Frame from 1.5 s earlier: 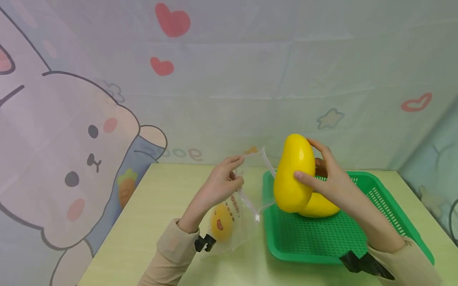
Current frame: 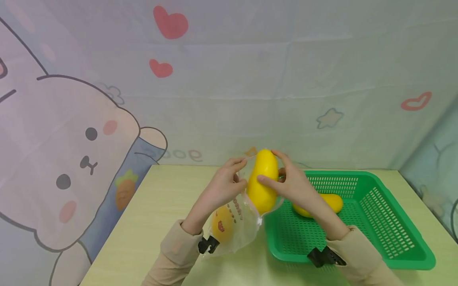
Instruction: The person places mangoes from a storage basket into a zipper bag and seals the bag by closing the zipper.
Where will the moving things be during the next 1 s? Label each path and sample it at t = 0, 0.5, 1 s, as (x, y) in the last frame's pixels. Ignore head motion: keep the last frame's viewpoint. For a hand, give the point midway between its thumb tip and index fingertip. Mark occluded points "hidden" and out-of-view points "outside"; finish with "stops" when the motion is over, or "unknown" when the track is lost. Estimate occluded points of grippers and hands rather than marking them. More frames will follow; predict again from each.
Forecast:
yellow mango: (263, 182) (262, 186) (242, 200)
right hand: (262, 163) (258, 167) (261, 173)

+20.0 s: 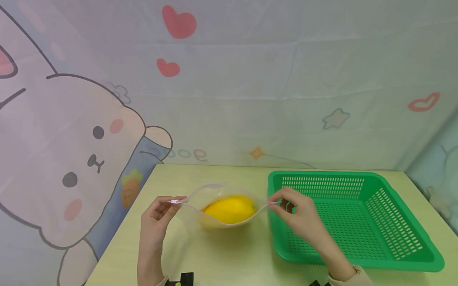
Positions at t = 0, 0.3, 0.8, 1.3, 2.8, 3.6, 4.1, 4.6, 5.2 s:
clear zipper bag: (225, 209) (223, 209) (224, 211) (224, 213) (225, 216) (224, 217) (224, 219) (225, 219) (229, 220)
right hand: (264, 201) (263, 205) (265, 206) (268, 206) (273, 209) (265, 211) (243, 207) (216, 203) (190, 193)

